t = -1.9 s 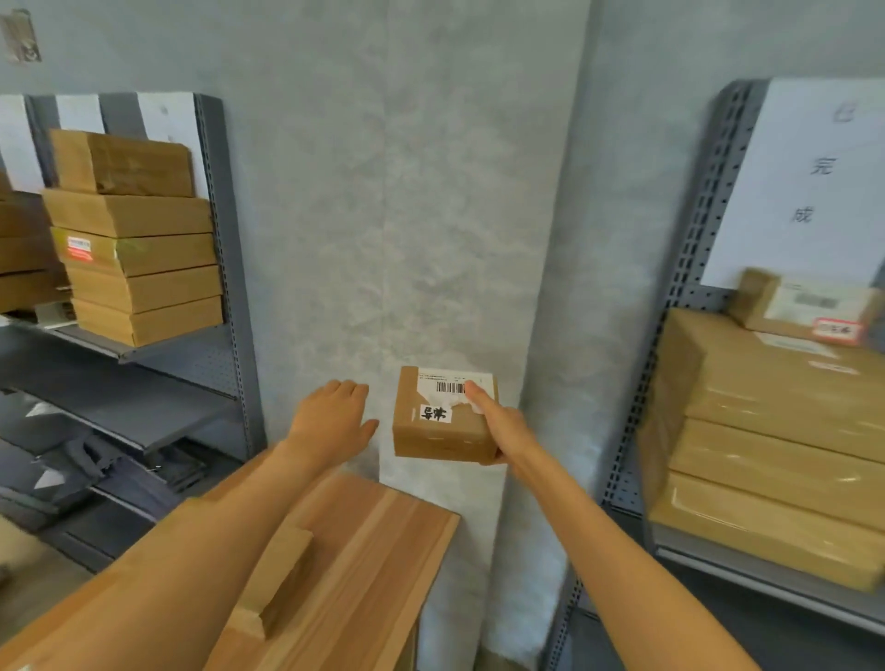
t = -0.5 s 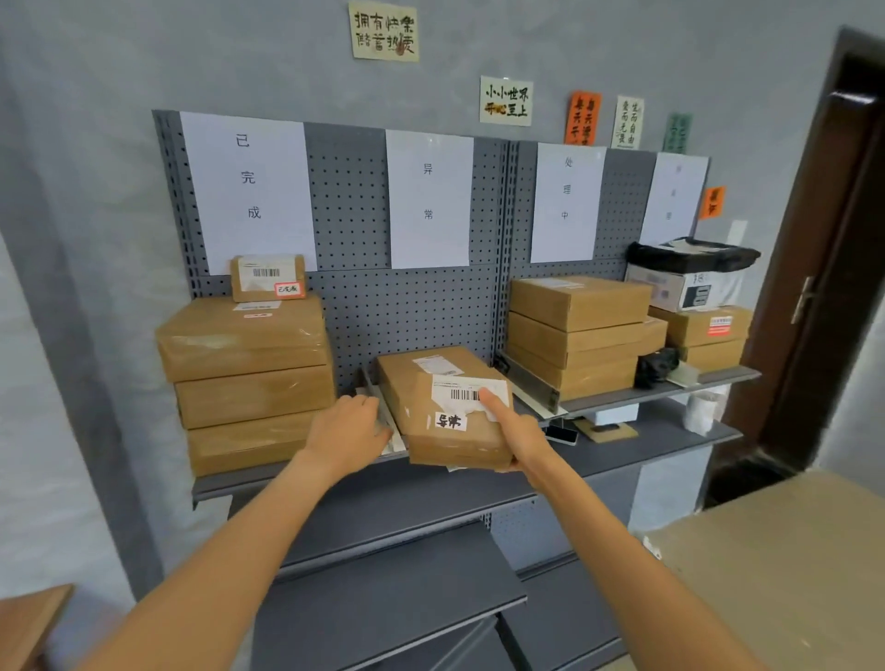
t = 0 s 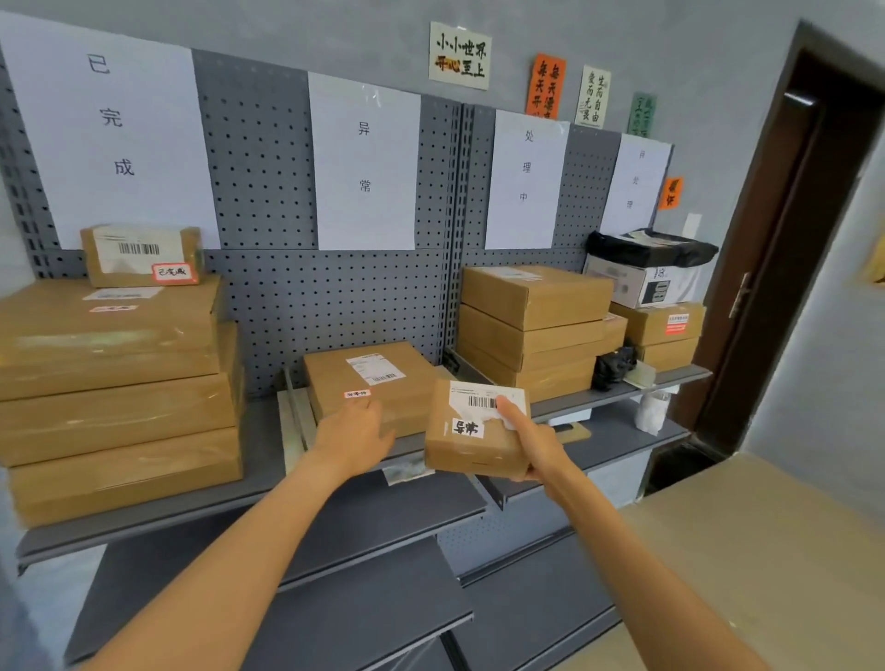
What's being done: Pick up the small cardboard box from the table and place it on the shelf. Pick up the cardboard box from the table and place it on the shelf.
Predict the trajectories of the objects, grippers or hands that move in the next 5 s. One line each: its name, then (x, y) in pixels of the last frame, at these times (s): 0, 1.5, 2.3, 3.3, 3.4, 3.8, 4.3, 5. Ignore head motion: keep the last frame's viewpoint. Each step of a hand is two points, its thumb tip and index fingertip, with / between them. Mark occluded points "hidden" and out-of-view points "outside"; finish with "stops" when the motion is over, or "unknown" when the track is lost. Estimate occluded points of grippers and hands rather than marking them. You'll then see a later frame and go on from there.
small cardboard box with black handwritten sticker: (477, 429) (409, 328) (394, 323) (402, 331) (402, 331) hidden hidden hidden
left hand: (392, 423)/(379, 403) (375, 375)/(356, 365) (372, 379)/(352, 366) (191, 481)/(148, 464) (104, 543)/(43, 528) outside unknown
right hand: (496, 397)/(501, 425) (415, 323)/(415, 327) (392, 331)/(393, 323) (280, 430)/(270, 382) (231, 470)/(221, 417) outside unknown

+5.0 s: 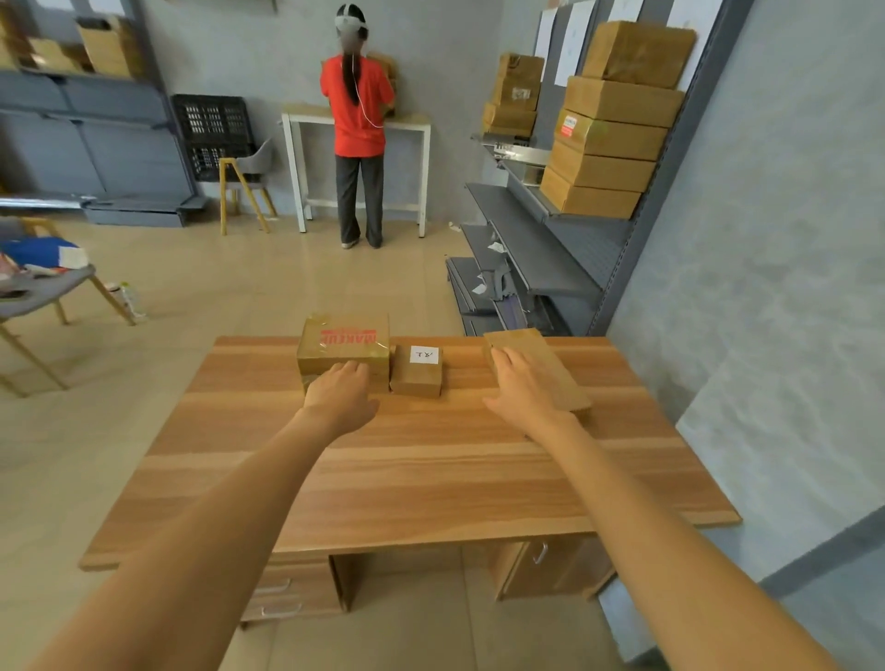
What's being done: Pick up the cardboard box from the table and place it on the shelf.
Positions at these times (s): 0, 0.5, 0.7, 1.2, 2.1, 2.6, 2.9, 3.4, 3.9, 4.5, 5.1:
cardboard box with red MAKEUP print: (344, 349) (344, 349) (344, 349) (344, 349) (344, 318) (351, 293) (387, 285) (488, 265) (627, 356) hidden hidden
left hand: (376, 396)/(366, 373) (302, 374)/(292, 358) (289, 374)/(280, 363) (300, 376)/(291, 370) (289, 269)/(286, 298) (311, 278)/(307, 264) (345, 252)/(344, 261) (439, 230)/(450, 234) (556, 299)/(567, 315) unknown
right hand: (485, 394)/(493, 353) (409, 363)/(416, 333) (392, 368)/(403, 345) (381, 373)/(394, 365) (373, 282)/(375, 289) (389, 238)/(401, 255) (419, 262)/(424, 267) (534, 261)/(532, 268) (720, 381)/(725, 379) unknown

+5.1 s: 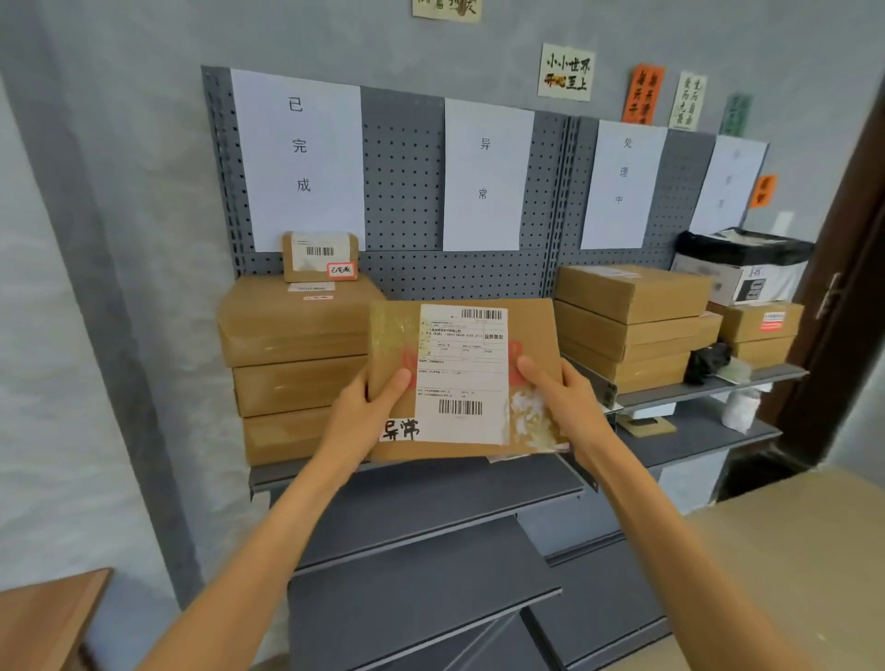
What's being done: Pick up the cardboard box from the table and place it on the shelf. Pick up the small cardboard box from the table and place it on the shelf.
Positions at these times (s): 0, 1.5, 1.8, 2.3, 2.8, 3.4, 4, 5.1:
cardboard box with red MAKEUP print: (465, 378) (488, 333) (486, 333) (494, 320) stops
left hand: (405, 368)/(402, 362) (484, 340)/(458, 318) (483, 340)/(461, 321) (452, 368)/(426, 346) (263, 555)/(231, 527) unknown
right hand: (517, 360)/(522, 358) (532, 328)/(536, 319) (532, 328)/(533, 323) (531, 353)/(540, 346) (395, 485)/(386, 431) outside outside unknown

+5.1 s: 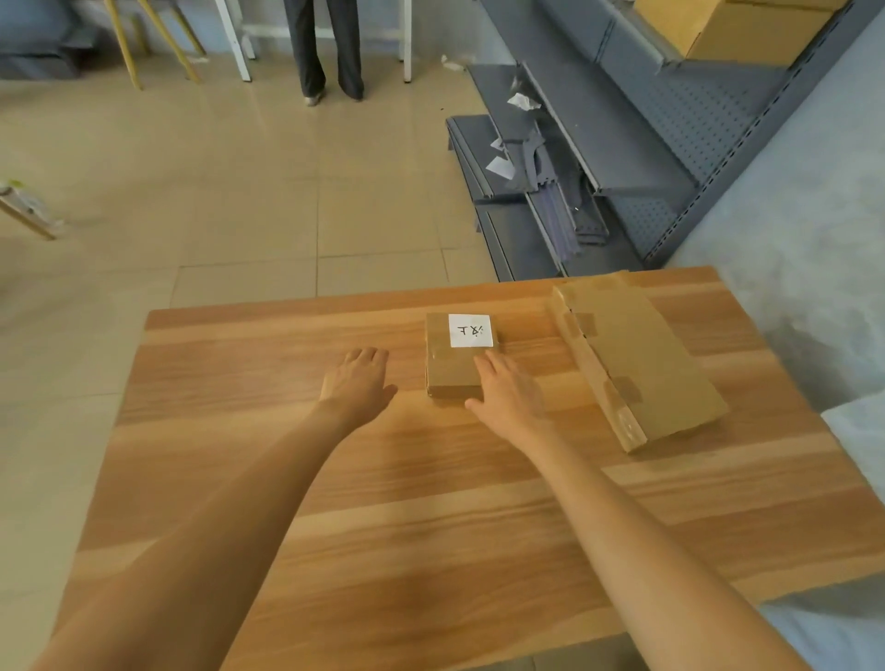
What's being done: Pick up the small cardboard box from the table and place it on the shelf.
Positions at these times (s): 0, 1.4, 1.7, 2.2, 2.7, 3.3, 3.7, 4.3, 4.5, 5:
small flat cardboard box with red-bordered sticker: (460, 354) (485, 331) (492, 327) (588, 321) (882, 416) outside hidden hidden hidden hidden
left hand: (396, 380)/(385, 347) (461, 297)/(456, 280) (478, 281)/(464, 308) (559, 242)/(544, 252) (734, 340)/(766, 281) outside unknown
right hand: (464, 395)/(480, 346) (530, 292)/(515, 312) (551, 285)/(524, 310) (639, 303)/(627, 325) outside unknown

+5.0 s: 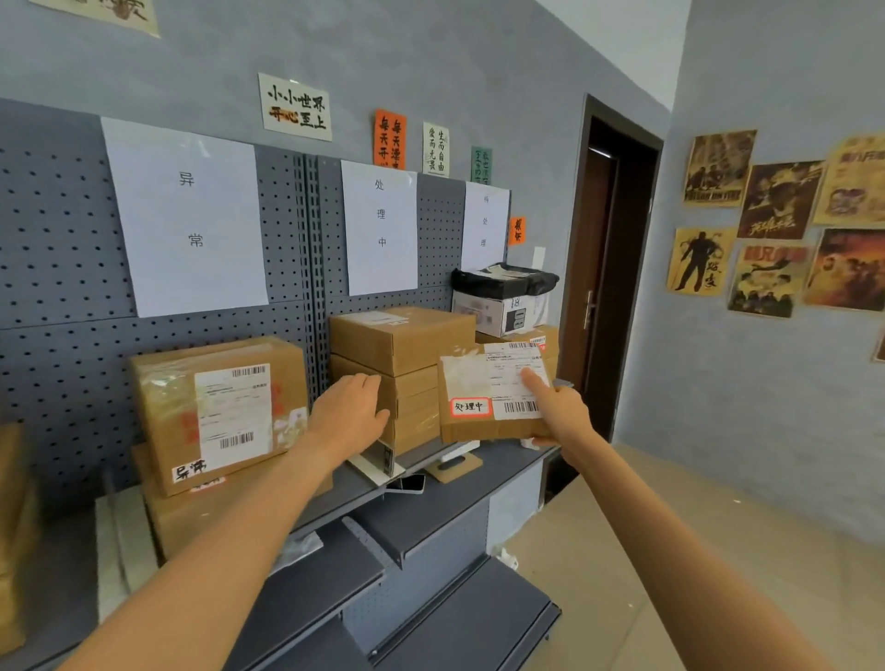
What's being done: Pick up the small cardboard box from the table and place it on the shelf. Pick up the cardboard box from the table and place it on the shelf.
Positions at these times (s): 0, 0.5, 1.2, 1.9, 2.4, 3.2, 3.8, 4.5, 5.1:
small flat cardboard box with red-bordered sticker: (495, 393) (485, 314) (445, 301) (431, 300) (427, 299) (440, 299) hidden hidden hidden
left hand: (388, 405)/(377, 378) (405, 333)/(392, 325) (407, 319)/(397, 325) (405, 319)/(396, 322) (406, 319)/(395, 323) (223, 357)/(201, 346) unknown
right hand: (524, 370)/(527, 387) (505, 301)/(500, 312) (461, 283)/(465, 291) (422, 283)/(423, 287) (418, 294)/(422, 289) (292, 340)/(284, 308) outside unknown

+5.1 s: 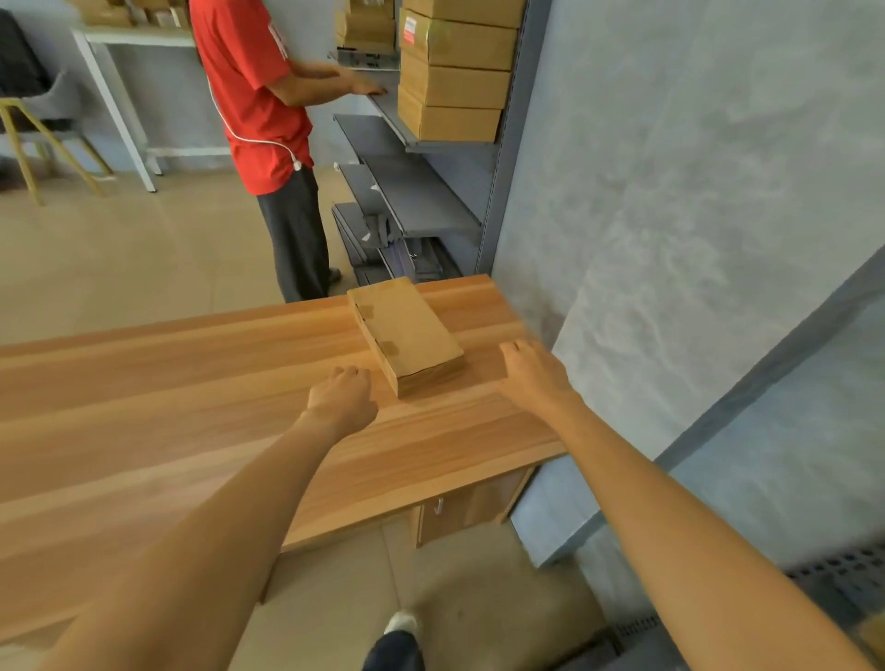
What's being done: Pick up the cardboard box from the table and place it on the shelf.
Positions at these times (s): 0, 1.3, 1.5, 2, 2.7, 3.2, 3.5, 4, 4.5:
long flat cardboard box: (404, 333) (414, 308) (423, 308) (474, 331) (516, 315) (650, 270) outside hidden hidden
left hand: (372, 397)/(361, 378) (398, 357)/(390, 358) (391, 326)/(390, 339) (460, 283)/(426, 241) (465, 165)/(450, 165) (542, 210)/(534, 204) (739, 241)/(722, 236) unknown
right hand: (498, 376)/(505, 353) (444, 344)/(460, 335) (448, 319)/(464, 314) (523, 257)/(533, 284) (558, 333)/(584, 314) (704, 325)/(695, 329) outside unknown

